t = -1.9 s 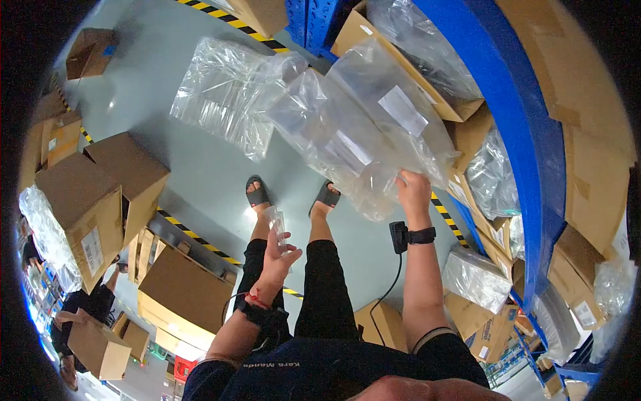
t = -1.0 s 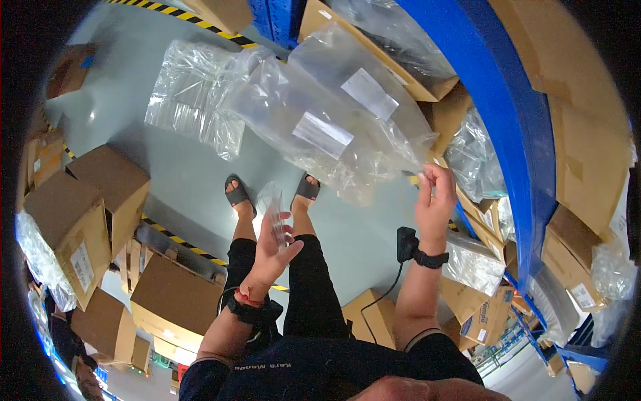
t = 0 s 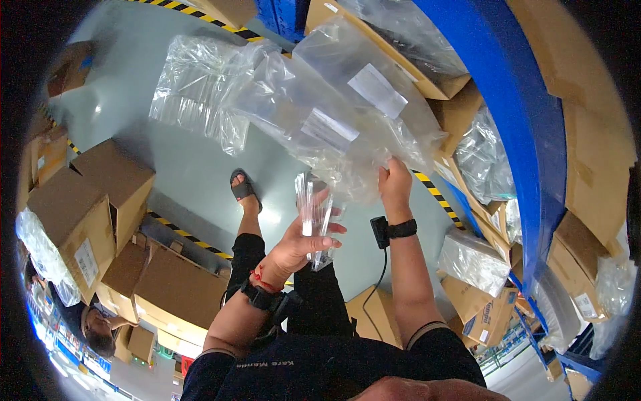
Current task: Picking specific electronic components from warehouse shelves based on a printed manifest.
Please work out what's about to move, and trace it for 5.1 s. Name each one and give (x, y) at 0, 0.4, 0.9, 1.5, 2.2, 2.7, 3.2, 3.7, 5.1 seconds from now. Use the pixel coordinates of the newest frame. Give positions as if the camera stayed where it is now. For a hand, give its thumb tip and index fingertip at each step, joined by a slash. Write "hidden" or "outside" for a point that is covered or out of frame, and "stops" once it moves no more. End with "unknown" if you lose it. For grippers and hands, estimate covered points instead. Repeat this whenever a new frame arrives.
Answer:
stack of clear plastic trays: (314, 219) (311, 219) (303, 218) (301, 224) (255, 328) (170, 382) (118, 333) (49, 262) hidden
left hand: (331, 244)/(327, 194) (328, 248)/(321, 197) (319, 248)/(313, 199) (314, 247)/(304, 200) (288, 372)/(243, 247) outside/(132, 347) (151, 367)/(139, 322) (57, 274)/(54, 255) unknown
right hand: (380, 169)/(384, 159) (385, 166)/(390, 155) (389, 174)/(394, 166) (432, 178)/(435, 162) (308, 363)/(302, 272) outside/(121, 330) (118, 344)/(82, 297) (49, 275)/(38, 244) unknown

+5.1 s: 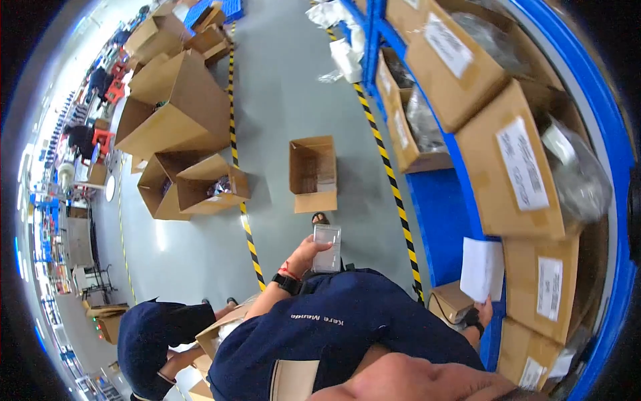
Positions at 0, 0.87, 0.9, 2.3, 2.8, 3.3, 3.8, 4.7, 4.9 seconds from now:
stack of clear plastic trays: (327, 248) (311, 191) (312, 192) (306, 220) (250, 226) (160, 265) (124, 272) (94, 234) (88, 225)
open cardboard box: (314, 172) (314, 172) (314, 172) (313, 155) (241, 159) (170, 209) (128, 230) (104, 208) (97, 202)
printed paper manifest: (482, 269) (374, 172) (372, 169) (346, 161) (294, 150) (206, 193) (143, 206) hidden hidden
left hand: (331, 244)/(332, 238) (312, 186)/(314, 187) (313, 186)/(315, 187) (308, 218)/(305, 218) (251, 223)/(248, 221) (166, 263)/(165, 268) (127, 273)/(126, 278) (96, 237)/(96, 240) (89, 227)/(89, 229)
right hand: (489, 295)/(482, 292) (377, 184)/(386, 186) (371, 182)/(383, 185) (353, 144)/(350, 145) (283, 124)/(276, 126) (176, 171)/(175, 171) (125, 199)/(127, 199) (104, 195)/(106, 193) (98, 189)/(99, 189)

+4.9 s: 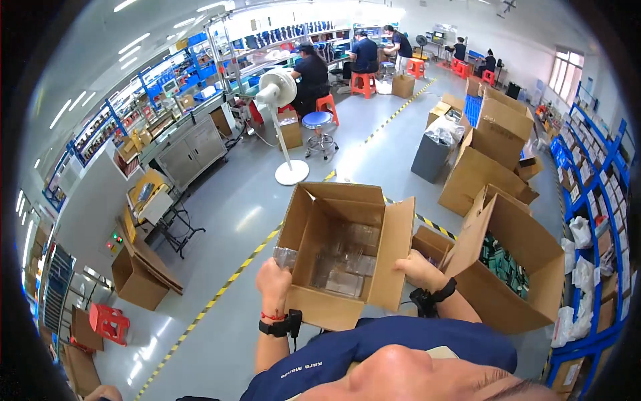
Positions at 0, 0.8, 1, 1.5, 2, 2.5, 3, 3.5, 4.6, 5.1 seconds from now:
stack of clear plastic trays: (284, 259) (340, 139) (352, 124) (363, 102) (391, 88) (400, 79) (414, 73) (423, 70) (433, 63) (434, 61)
open cardboard box: (343, 253) (369, 148) (377, 134) (386, 108) (407, 92) (416, 81) (426, 74) (435, 69) (442, 63) (441, 60)
left hand: (285, 268)/(277, 265) (336, 145)/(333, 143) (345, 127)/(345, 127) (359, 105)/(358, 104) (386, 89)/(386, 89) (399, 81)/(396, 80) (413, 74)/(411, 74) (422, 70)/(420, 70) (432, 63)/(431, 64) (433, 61)/(432, 62)
right hand: (395, 268)/(388, 261) (398, 169)/(398, 171) (404, 153)/(403, 155) (405, 122)/(407, 123) (422, 106)/(422, 109) (431, 91)/(431, 92) (439, 84)/(439, 85) (446, 78)/(446, 79) (453, 71)/(453, 72) (451, 66)/(452, 67)

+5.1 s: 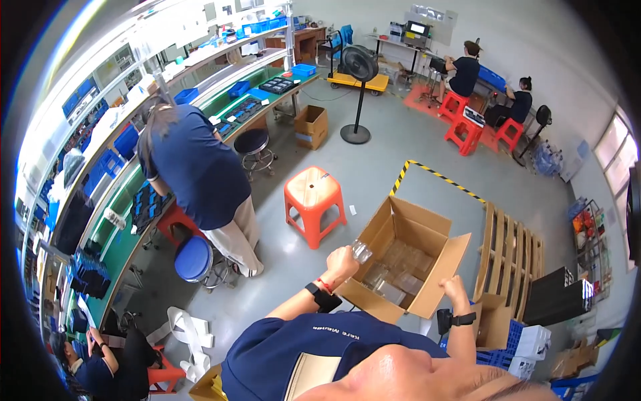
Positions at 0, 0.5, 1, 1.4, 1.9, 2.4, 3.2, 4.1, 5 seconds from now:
stack of clear plastic trays: (361, 252) (374, 186) (369, 173) (368, 181) (372, 198) (355, 179) (289, 158) (229, 92) (215, 81)
open cardboard box: (401, 261) (405, 183) (389, 160) (381, 163) (378, 171) (373, 151) stops
printed paper manifest: hidden (439, 232) (423, 200) (414, 184) (406, 185) (431, 188) (354, 121) (312, 92) (295, 81)
left hand: (353, 261)/(351, 257) (372, 191)/(368, 192) (370, 179)/(367, 180) (369, 183)/(367, 186) (376, 199)/(370, 203) (356, 176)/(353, 177) (286, 156)/(288, 159) (228, 89)/(220, 94) (222, 77)/(212, 79)
right hand: (440, 282)/(442, 285) (435, 196)/(437, 201) (411, 169)/(414, 172) (398, 168)/(401, 171) (394, 177)/(400, 179) (426, 178)/(428, 179) (359, 130)/(359, 132) (321, 82)/(319, 83) (307, 70)/(304, 72)

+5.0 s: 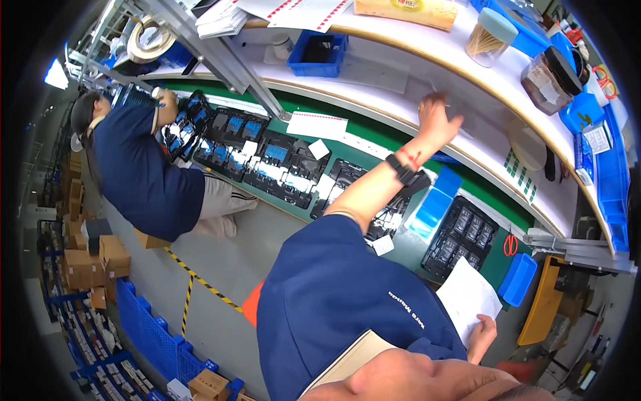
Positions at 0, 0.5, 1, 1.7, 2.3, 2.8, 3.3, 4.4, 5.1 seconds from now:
printed paper manifest: (468, 299) (461, 275) (451, 245) (384, 233) (316, 277) (295, 317) (265, 385) (197, 399) (157, 386)
left hand: (458, 120)/(441, 96) (428, 347)/(417, 383) outside outside outside outside outside outside (166, 397)/(162, 395)
right hand: (484, 325)/(482, 319) (493, 296)/(490, 290) (480, 283)/(477, 278) (430, 247)/(425, 244) (359, 240)/(347, 244) (298, 283)/(296, 287) (246, 355)/(247, 362) (183, 381)/(185, 384) (146, 372)/(143, 373)

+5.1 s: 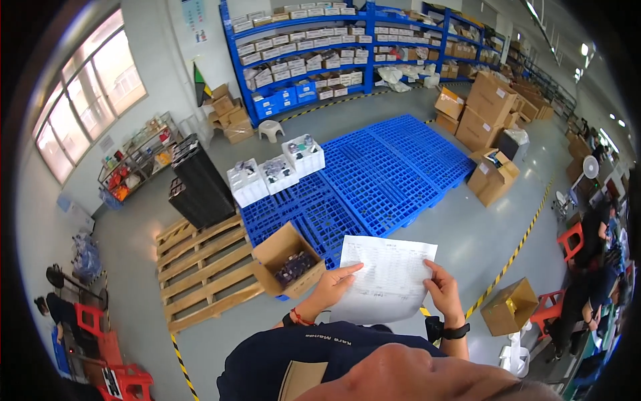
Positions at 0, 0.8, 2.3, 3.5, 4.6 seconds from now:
printed paper manifest: (386, 279) (370, 149) (336, 70) (307, 64) (307, 48)
left hand: (354, 279)/(362, 267) (349, 149)/(350, 142) (326, 70)/(325, 68) (303, 64)/(301, 62) (301, 48)/(300, 47)
right hand: (425, 284)/(425, 265) (416, 146)/(413, 145) (379, 79)/(378, 79) (355, 69)/(356, 69) (326, 30)/(325, 30)

